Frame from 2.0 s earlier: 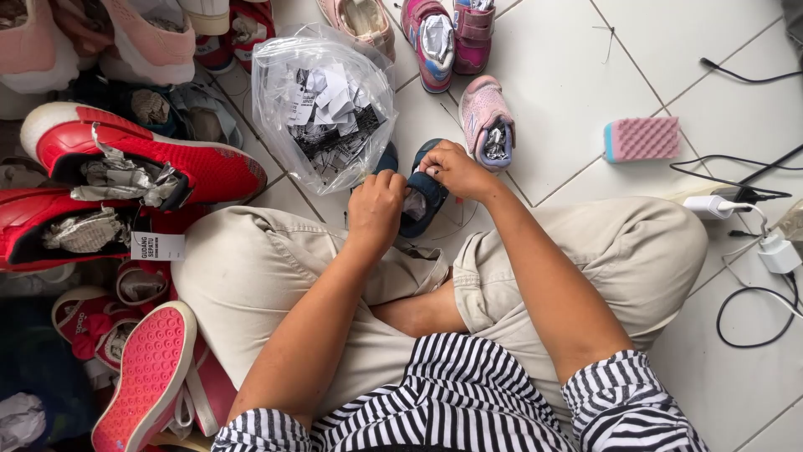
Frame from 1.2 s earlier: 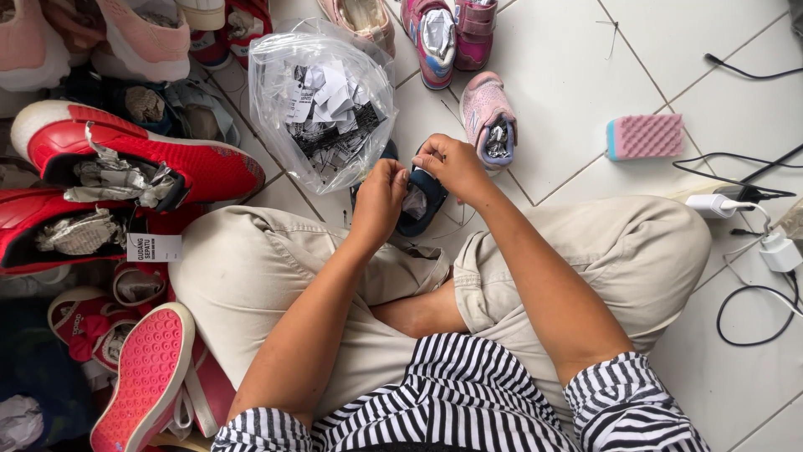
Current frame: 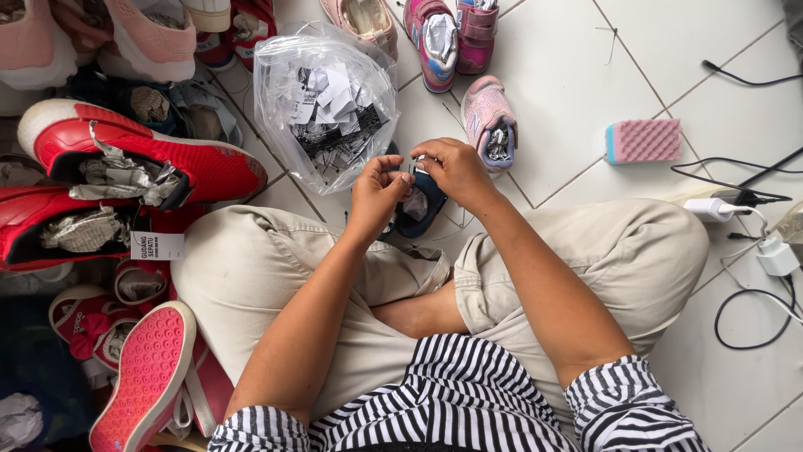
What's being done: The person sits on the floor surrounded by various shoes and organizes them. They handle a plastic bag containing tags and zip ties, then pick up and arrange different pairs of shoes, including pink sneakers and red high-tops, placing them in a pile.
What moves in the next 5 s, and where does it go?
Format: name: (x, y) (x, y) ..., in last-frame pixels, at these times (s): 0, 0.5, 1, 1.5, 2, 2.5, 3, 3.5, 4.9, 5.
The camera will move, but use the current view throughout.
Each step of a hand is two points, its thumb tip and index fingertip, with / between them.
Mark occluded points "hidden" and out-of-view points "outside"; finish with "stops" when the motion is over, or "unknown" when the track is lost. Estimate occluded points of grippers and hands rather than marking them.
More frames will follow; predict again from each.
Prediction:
right hand: (417, 160)/(411, 153) (415, 160)/(409, 159) (414, 165)/(405, 165) (410, 168)/(401, 167) (409, 164)/(403, 167) (414, 159)/(406, 159) (414, 155)/(411, 163) (413, 158)/(410, 162) (418, 150)/(414, 148) (444, 138)/(436, 144)

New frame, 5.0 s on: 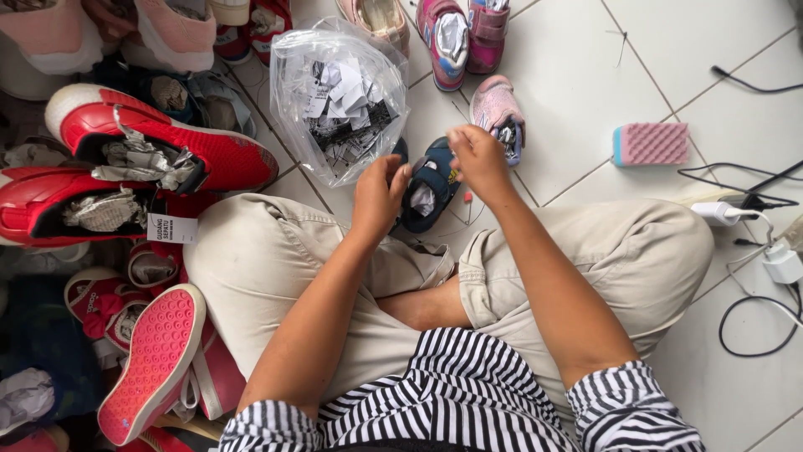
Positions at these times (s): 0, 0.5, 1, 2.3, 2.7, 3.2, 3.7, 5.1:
navy Adidas child's sandal: (429, 186) (430, 189) (446, 223) (118, 338) (129, 321) stops
navy Adidas child's sandal: (397, 153) (393, 183) (403, 205) (32, 379) hidden hidden hidden hidden
magenta child's velcro sneaker: (487, 34) (487, 34) (487, 34) (487, 34) (487, 34) (496, 16) (443, 47) (422, 146)
magenta child's velcro sneaker: (444, 43) (444, 43) (444, 43) (444, 43) (444, 43) (444, 43) (444, 43) (465, 142)
left hand: (406, 166)/(399, 160) (386, 202)/(364, 193) (399, 247)/(382, 236) (55, 385)/(10, 386) (408, 211)/(404, 190) (419, 175)/(416, 146) (433, 159)/(393, 102) (438, 180)/(410, 190)
right hand: (453, 133)/(445, 139) (421, 212)/(448, 170) (444, 252)/(452, 193) (364, 252)/(350, 239) (496, 126)/(495, 110) (491, 53)/(500, 25) (483, 59)/(484, 62) (456, 193)/(465, 180)

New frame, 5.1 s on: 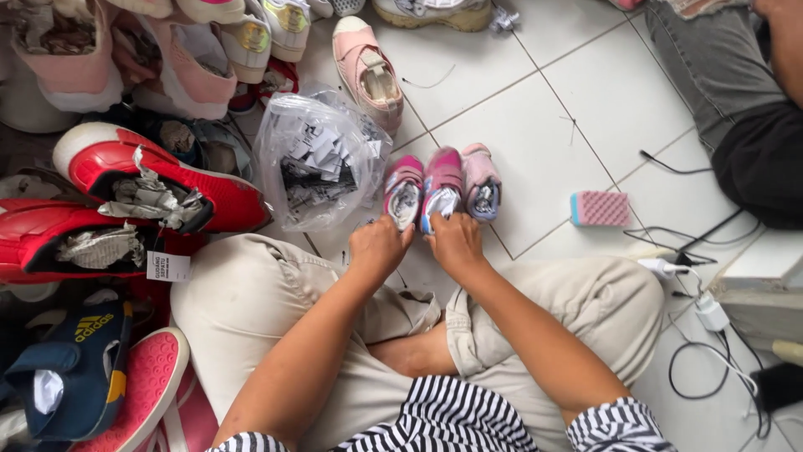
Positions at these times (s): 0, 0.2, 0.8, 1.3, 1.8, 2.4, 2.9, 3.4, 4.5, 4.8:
magenta child's velcro sneaker: (403, 192) (401, 198) (401, 204) (352, 232) stops
magenta child's velcro sneaker: (442, 191) (442, 196) (437, 212) (402, 225) (246, 236) stops
clear plastic bag of tags: (321, 161) (321, 161) (321, 161) (319, 155) (340, 153) (357, 153) (348, 160) (342, 156) (355, 163) (345, 160)
bundle of black zip ties: hidden hidden hidden hidden hidden (369, 152) (372, 144) (352, 186) (361, 188) (356, 184)
left hand: (413, 225)/(386, 234) (409, 230)/(381, 234) (403, 241)/(404, 220) (347, 218)/(335, 189) (374, 234)/(376, 220) (372, 237)/(375, 221) (387, 236)/(389, 232) (347, 175)/(352, 183) (350, 183)/(350, 185) (349, 184)/(344, 184)
right hand: (428, 238)/(437, 227) (430, 240)/(438, 229) (436, 241)/(438, 226) (439, 235)/(445, 224) (368, 180)/(367, 170) (375, 158)/(372, 148) (370, 162)/(371, 150) (368, 206)/(358, 173) (400, 168)/(400, 168) (404, 163)/(400, 167)

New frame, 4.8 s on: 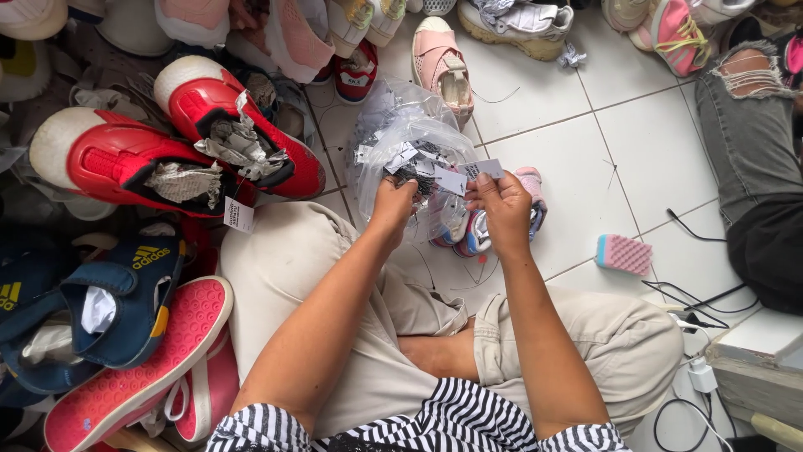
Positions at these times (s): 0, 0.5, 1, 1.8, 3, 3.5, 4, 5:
clear plastic bag of tags: (412, 157) (412, 155) (406, 148) (408, 152) (425, 173) (426, 186) (432, 196) (431, 201)
bundle of black zip ties: (418, 182) (421, 191) (400, 186) hidden hidden hidden hidden hidden
white printed paper tag: (482, 171) (440, 177) hidden hidden hidden hidden hidden hidden
left hand: (414, 180)/(403, 180) (430, 203)/(418, 195) (380, 174)/(379, 164) (404, 213)/(394, 205) (373, 153)/(371, 130) (363, 149)/(363, 132) (369, 157)/(372, 141) (380, 171)/(384, 154)
right hand: (483, 174)/(475, 176) (452, 185)/(447, 167) (396, 194)/(416, 163) (441, 153)/(442, 163) (415, 185)/(403, 179) (376, 181)/(389, 158) (404, 219)/(400, 219) (392, 177)/(402, 189)

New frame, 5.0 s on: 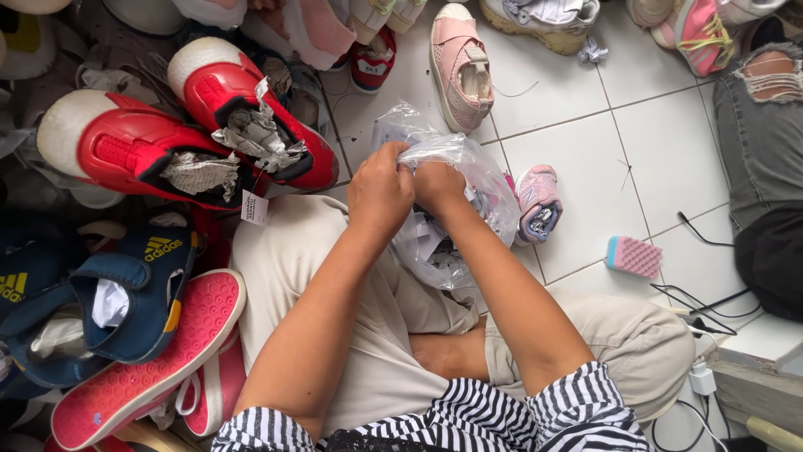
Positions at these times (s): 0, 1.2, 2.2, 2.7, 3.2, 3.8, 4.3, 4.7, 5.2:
clear plastic bag of tags: (448, 198) (449, 154) (438, 175) (443, 181) (441, 179) (441, 183) (441, 183) (433, 180) (430, 180)
white printed paper tag: hidden hidden hidden hidden (462, 177) (456, 166) (453, 162) hidden hidden
left hand: (400, 167)/(404, 150) (417, 161)/(408, 141) (445, 211)/(463, 180) (414, 178)/(415, 171) (453, 177)/(445, 172) (432, 166)/(429, 173) (424, 179)/(425, 165) (420, 206)/(416, 195) (428, 197)/(407, 192)
right hand: (407, 172)/(416, 184) (428, 178)/(423, 164) (461, 191)/(467, 188) (468, 191)/(467, 181) (469, 178)/(468, 177) (463, 180)/(450, 177) (476, 165)/(470, 165) (449, 178)/(451, 174) (449, 172)/(446, 164)

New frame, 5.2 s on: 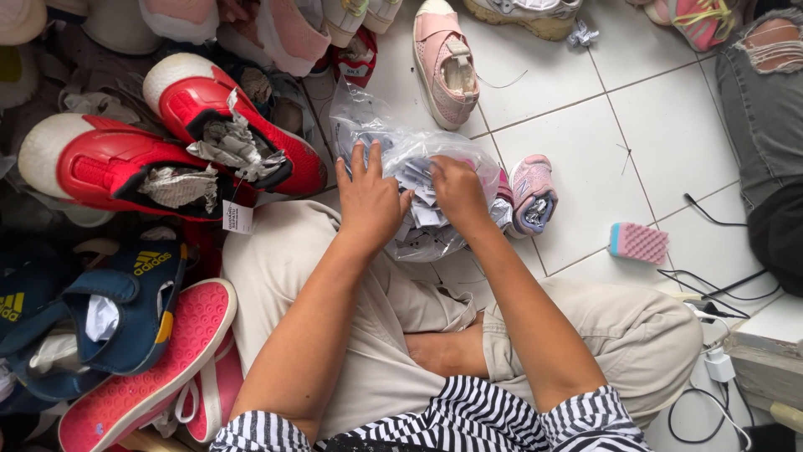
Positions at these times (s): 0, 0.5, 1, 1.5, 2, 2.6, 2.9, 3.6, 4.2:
clear plastic bag of tags: (414, 178) (416, 179) (416, 180) (413, 178) (411, 176) (414, 175) (410, 170) (405, 168) (400, 162)
left hand: (411, 195)/(391, 192) (417, 189)/(406, 180) (408, 183)/(400, 182) (410, 177)/(408, 180) (433, 183)/(442, 171) (435, 178)/(432, 174) (409, 172)/(403, 173) (394, 154)/(388, 158) (400, 163)/(394, 166)
right hand: (433, 168)/(430, 161) (433, 177)/(434, 162) (449, 168)/(447, 159) (442, 177)/(448, 174) (460, 184)/(460, 193) (460, 190)/(466, 178) (424, 216)/(422, 180) (436, 189)/(425, 174) (432, 197)/(428, 196)

